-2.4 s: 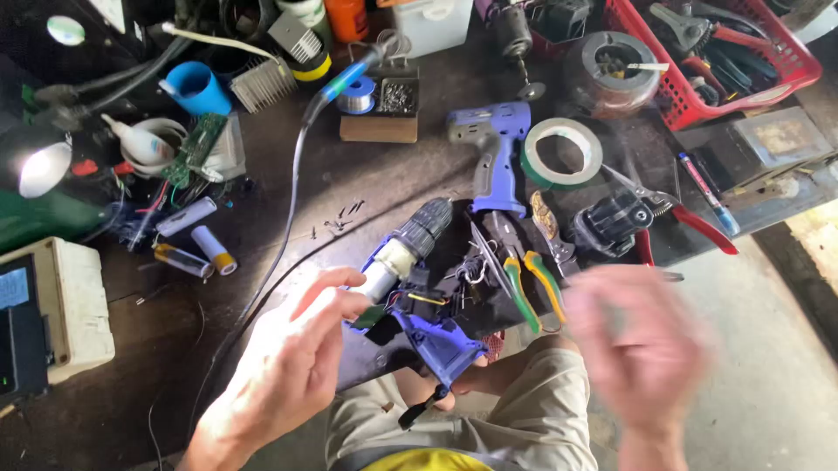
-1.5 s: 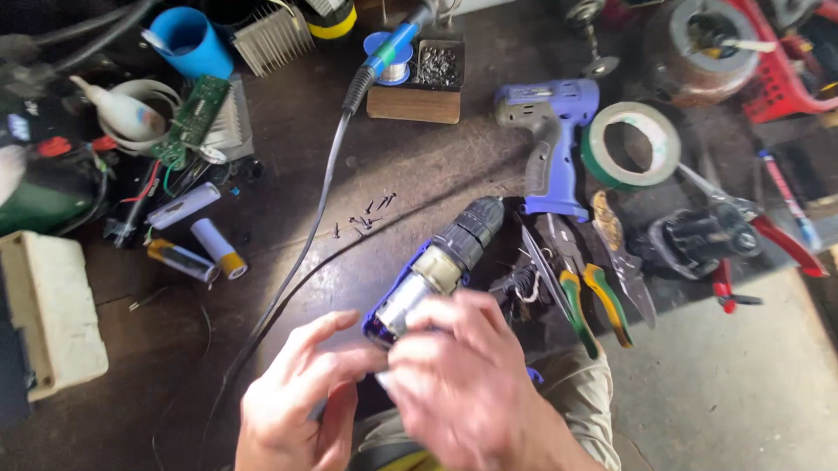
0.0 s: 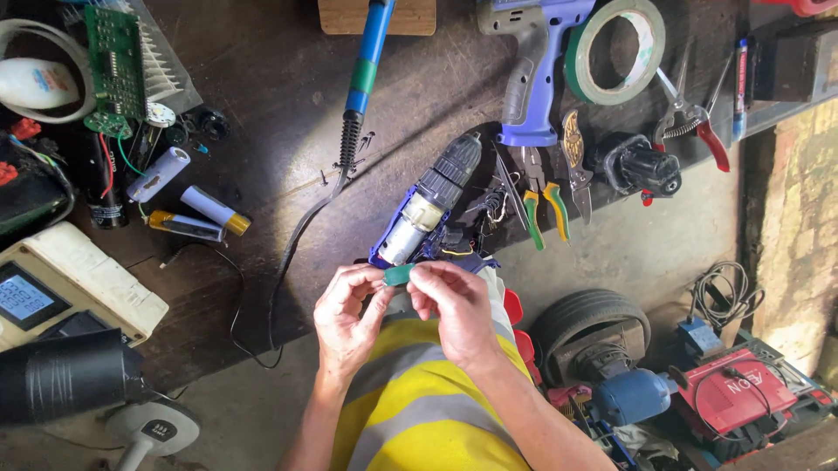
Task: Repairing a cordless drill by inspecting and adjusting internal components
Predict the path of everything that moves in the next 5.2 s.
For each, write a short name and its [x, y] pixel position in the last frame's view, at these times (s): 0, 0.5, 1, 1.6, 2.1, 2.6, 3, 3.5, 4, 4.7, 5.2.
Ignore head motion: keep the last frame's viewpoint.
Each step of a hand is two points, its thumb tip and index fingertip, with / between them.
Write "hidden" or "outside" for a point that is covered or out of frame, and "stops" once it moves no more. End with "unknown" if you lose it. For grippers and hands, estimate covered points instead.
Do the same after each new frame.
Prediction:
left hand: [390, 287]/[383, 273] [370, 276]/[386, 278] [386, 292]/[389, 279] [387, 279]/[395, 279] [391, 275]/[394, 277] [395, 274]/[395, 279] [397, 276]/[397, 281] [396, 276]/[395, 280] [408, 295]/[397, 276] [394, 282]/[387, 269] [387, 289]/[388, 283]
right hand: [412, 272]/[409, 272] [411, 287]/[407, 287] [412, 287]/[412, 292] [408, 280]/[404, 287] [407, 284]/[404, 289] [404, 289]/[402, 290] [396, 292]/[396, 293] [398, 285]/[398, 287] [406, 285]/[401, 288] [433, 278]/[427, 282] [412, 281]/[408, 289]

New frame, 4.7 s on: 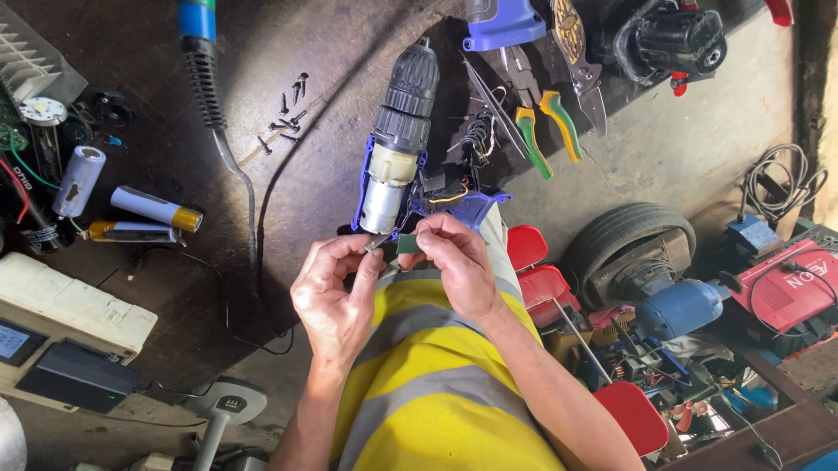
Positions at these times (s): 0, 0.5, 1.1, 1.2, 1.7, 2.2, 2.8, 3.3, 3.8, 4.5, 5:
small green-taped circuit board: [399, 243] [385, 256] [364, 255] [363, 254] [364, 254] [365, 251] [360, 257] [358, 255] [369, 254] [375, 252] [377, 245]
left hand: [375, 251]/[364, 238] [371, 260]/[369, 253] [362, 259]/[332, 233] [363, 259]/[334, 232] [361, 262]/[345, 233] [362, 263]/[344, 234] [360, 261]/[342, 232] [359, 260]/[345, 234] [361, 259]/[356, 244] [372, 260]/[368, 249] [365, 251]/[364, 244]
right hand: [422, 237]/[418, 243] [396, 246]/[395, 256] [376, 244]/[385, 251] [374, 245]/[384, 251] [375, 246]/[383, 250] [374, 251]/[378, 255] [371, 247]/[378, 255] [368, 250]/[379, 252] [372, 269]/[405, 236] [390, 240]/[386, 249] [393, 242]/[390, 256]

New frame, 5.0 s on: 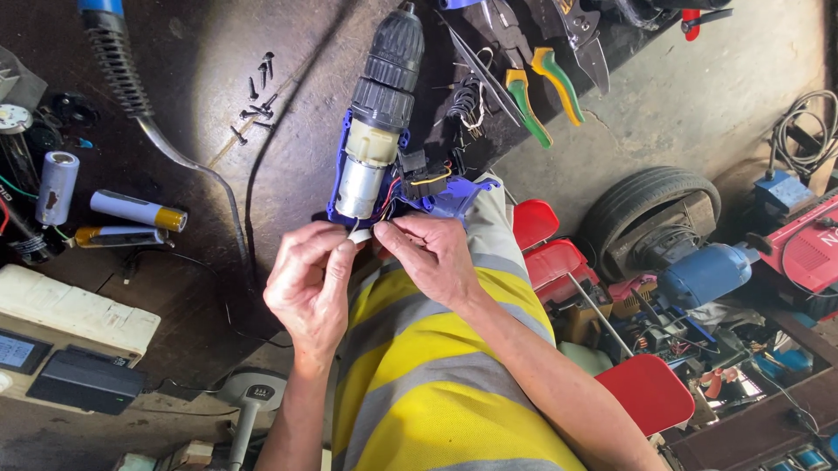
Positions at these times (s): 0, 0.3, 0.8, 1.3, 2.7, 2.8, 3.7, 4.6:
left hand: [346, 241]/[344, 234] [336, 235]/[338, 228] [361, 248]/[368, 246] [353, 247]/[363, 251] [360, 251]/[364, 247] [351, 259]/[347, 240] [357, 257]/[347, 243] [341, 243]/[346, 232]

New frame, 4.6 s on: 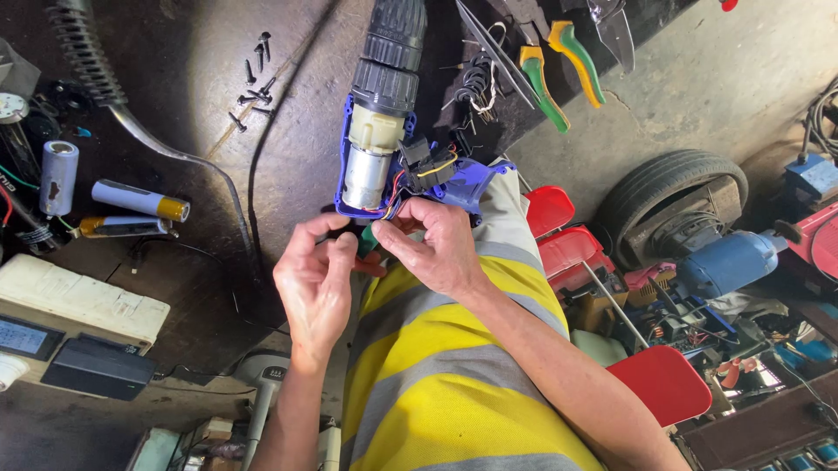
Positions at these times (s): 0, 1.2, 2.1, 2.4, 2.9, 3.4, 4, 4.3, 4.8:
small green-taped circuit board: [368, 241] [362, 241] [361, 226] [357, 222] [344, 215] [351, 211] [362, 214] [355, 218] [339, 217]
left hand: [344, 236]/[351, 224] [367, 243]/[361, 246] [353, 236]/[344, 216] [349, 227]/[334, 211] [336, 225]/[323, 199] [350, 219]/[320, 195] [367, 221]/[344, 206] [365, 214]/[342, 209] [355, 217]/[321, 208]
right hand: [377, 226]/[386, 234] [370, 239]/[362, 233] [385, 232]/[378, 227] [373, 228]/[366, 218] [355, 231]/[359, 226] [392, 228]/[397, 218] [381, 210]/[390, 195] [393, 214]/[390, 204] [382, 212]/[360, 204]

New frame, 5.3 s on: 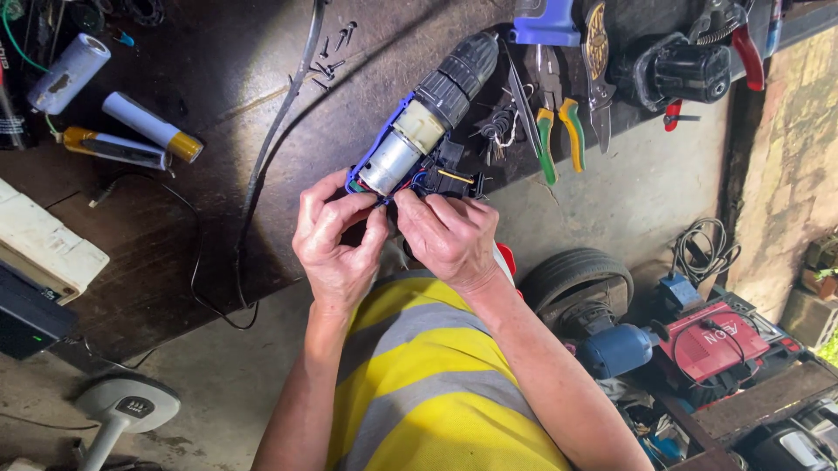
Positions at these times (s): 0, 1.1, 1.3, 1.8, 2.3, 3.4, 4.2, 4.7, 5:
metal tweezers: [524, 107] [524, 107] [524, 107] [524, 107] [524, 107] [524, 107] [524, 107] [528, 97] [531, 91]
right hand: [402, 207]/[402, 195] [410, 197]/[397, 188] [404, 204]/[397, 188] [411, 197]/[398, 187] [405, 205]/[394, 201] [406, 205]/[390, 195] [409, 206]/[393, 194] [522, 93]/[545, 81] [557, 81]/[556, 76]

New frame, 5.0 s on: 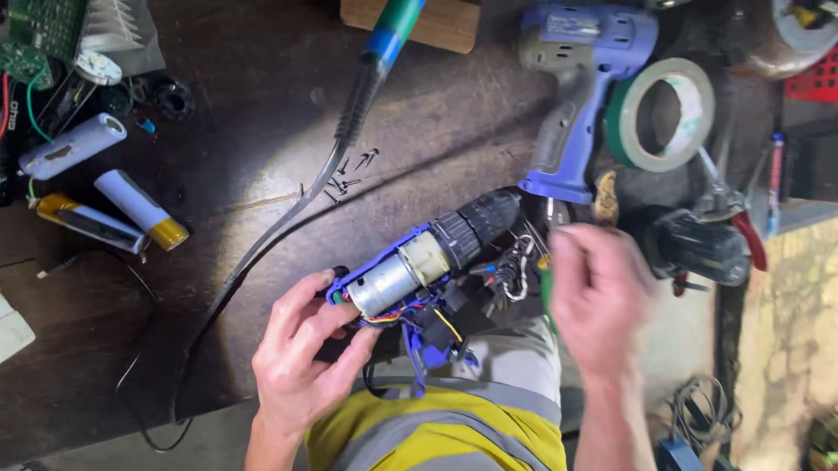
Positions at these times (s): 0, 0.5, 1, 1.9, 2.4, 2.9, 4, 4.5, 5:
opened blue cordless drill: [422, 262] [422, 272] [426, 297] [420, 269] [417, 273] stops
metal tweezers: [537, 238] [519, 237] [565, 238] [444, 365] [426, 382] [414, 375] [438, 373] [442, 367] [441, 323]
left hand: [373, 326]/[356, 311] [372, 330]/[355, 324] [366, 361]/[341, 339] [369, 336]/[356, 325] [369, 337]/[350, 325] [372, 336]/[357, 326] [351, 332]/[349, 332] [353, 331]/[350, 330] [358, 327]/[353, 326]
right hand: [565, 236]/[564, 232] [514, 245]/[521, 243] [589, 256]/[588, 251] [457, 399]/[447, 362] [426, 420]/[407, 393] [424, 424]/[401, 389] [419, 373]/[405, 368] [418, 377]/[409, 367] [403, 333]/[404, 326]

